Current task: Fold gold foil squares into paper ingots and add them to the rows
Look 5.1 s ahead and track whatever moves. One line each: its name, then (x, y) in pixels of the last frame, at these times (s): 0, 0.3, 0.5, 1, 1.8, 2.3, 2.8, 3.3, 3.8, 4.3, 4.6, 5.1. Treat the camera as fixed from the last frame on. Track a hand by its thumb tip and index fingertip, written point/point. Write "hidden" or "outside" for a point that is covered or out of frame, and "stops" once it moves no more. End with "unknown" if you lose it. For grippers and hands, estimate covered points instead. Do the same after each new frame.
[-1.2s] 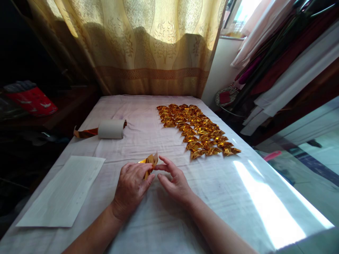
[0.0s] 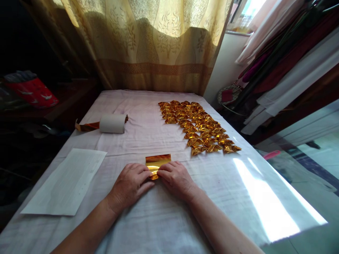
left hand: (151, 181)/(152, 177) (152, 174)/(151, 175) (151, 172)/(149, 173) (150, 171)/(147, 173) (158, 178)/(162, 172) (148, 188)/(153, 175) (148, 187)/(153, 174) (149, 182)/(153, 174) (149, 172)/(147, 161) (147, 172)/(146, 170) (146, 172)/(146, 173) (144, 172)/(144, 168)
right hand: (159, 175)/(157, 176) (164, 173)/(163, 171) (167, 168)/(168, 170) (166, 166)/(170, 169) (168, 165)/(169, 162) (170, 163)/(170, 163) (156, 189)/(152, 170) (172, 179)/(166, 165) (169, 170)/(168, 160) (169, 171)/(168, 162) (171, 170)/(169, 169) (173, 166)/(171, 166)

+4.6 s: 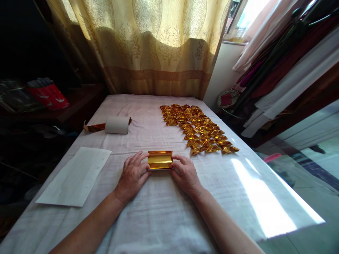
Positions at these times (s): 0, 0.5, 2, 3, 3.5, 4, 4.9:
gold foil paper sheet with white back: (160, 160) (160, 167) (158, 166) (157, 163) stops
left hand: (148, 170)/(148, 171) (147, 168)/(147, 165) (156, 182)/(156, 168) (153, 175)/(160, 168) (159, 184)/(163, 172) stops
right hand: (171, 168)/(170, 168) (173, 164)/(171, 164) (168, 174)/(164, 171) (163, 164)/(163, 165) (164, 163)/(164, 164) (165, 162)/(164, 161) (166, 166)/(167, 163)

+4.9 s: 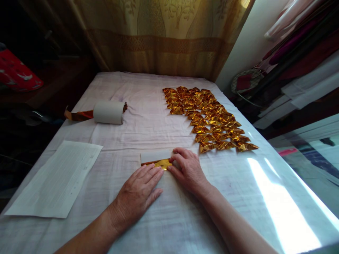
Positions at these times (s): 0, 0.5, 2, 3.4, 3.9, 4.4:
left hand: (161, 190)/(164, 172) (160, 190)/(161, 171) (140, 191)/(146, 174) (155, 173)/(155, 171) (155, 172)/(154, 169) (153, 164)/(151, 166)
right hand: (169, 165)/(169, 162) (170, 165)/(170, 161) (159, 185)/(158, 163) (163, 173)/(157, 169) (157, 169)/(157, 169) (158, 166)/(158, 167)

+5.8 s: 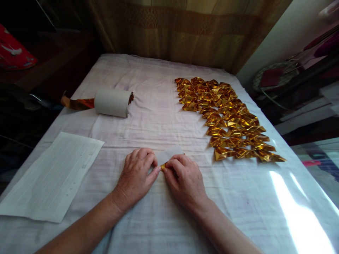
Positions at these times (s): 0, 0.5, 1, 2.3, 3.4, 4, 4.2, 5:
left hand: (157, 167)/(155, 167) (156, 167)/(155, 166) (162, 167)/(157, 164) (167, 171)/(166, 171) (152, 165)/(157, 165) (160, 169)/(156, 167) (163, 170)/(156, 168) (165, 169)/(156, 168)
right hand: (164, 168)/(166, 170) (169, 170)/(167, 172) (170, 169)/(169, 172) (172, 172)/(166, 172) (168, 174)/(165, 175) (173, 176)/(170, 175) (173, 173)/(171, 174) (172, 164)/(176, 169)

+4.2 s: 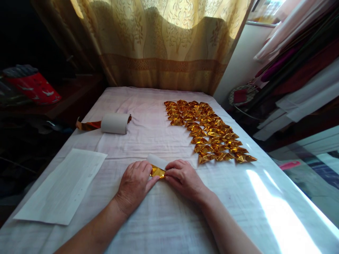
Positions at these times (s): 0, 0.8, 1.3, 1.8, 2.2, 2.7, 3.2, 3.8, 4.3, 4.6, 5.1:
right hand: (165, 176)/(164, 178) (164, 170)/(168, 174) (164, 170)/(168, 174) (164, 171)/(167, 171) (168, 170)/(167, 171) (163, 168)/(168, 170) (169, 170)/(167, 170) (161, 181)/(162, 174) (163, 175)/(163, 173) (167, 175)/(164, 174) (168, 171)/(167, 176)

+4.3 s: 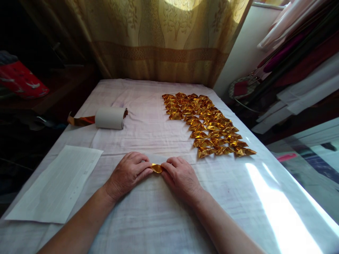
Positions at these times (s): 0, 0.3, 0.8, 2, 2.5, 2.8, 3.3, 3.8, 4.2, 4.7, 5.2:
left hand: (152, 169)/(152, 167) (153, 170)/(153, 170) (152, 169)/(153, 168) (151, 167)/(152, 165) (151, 167)/(151, 166) (157, 171)/(160, 164) (147, 187)/(152, 169) (153, 168)/(150, 166) (153, 169)/(154, 163) (157, 174)/(161, 168) (153, 170)/(156, 170)
right hand: (162, 171)/(161, 169) (165, 170)/(163, 170) (167, 166)/(166, 171) (165, 164)/(162, 158) (162, 177)/(162, 158) (163, 179)/(163, 159) (162, 179)/(163, 158) (163, 177)/(164, 158) (165, 174)/(164, 162) (168, 170)/(167, 172) (170, 170)/(164, 166)

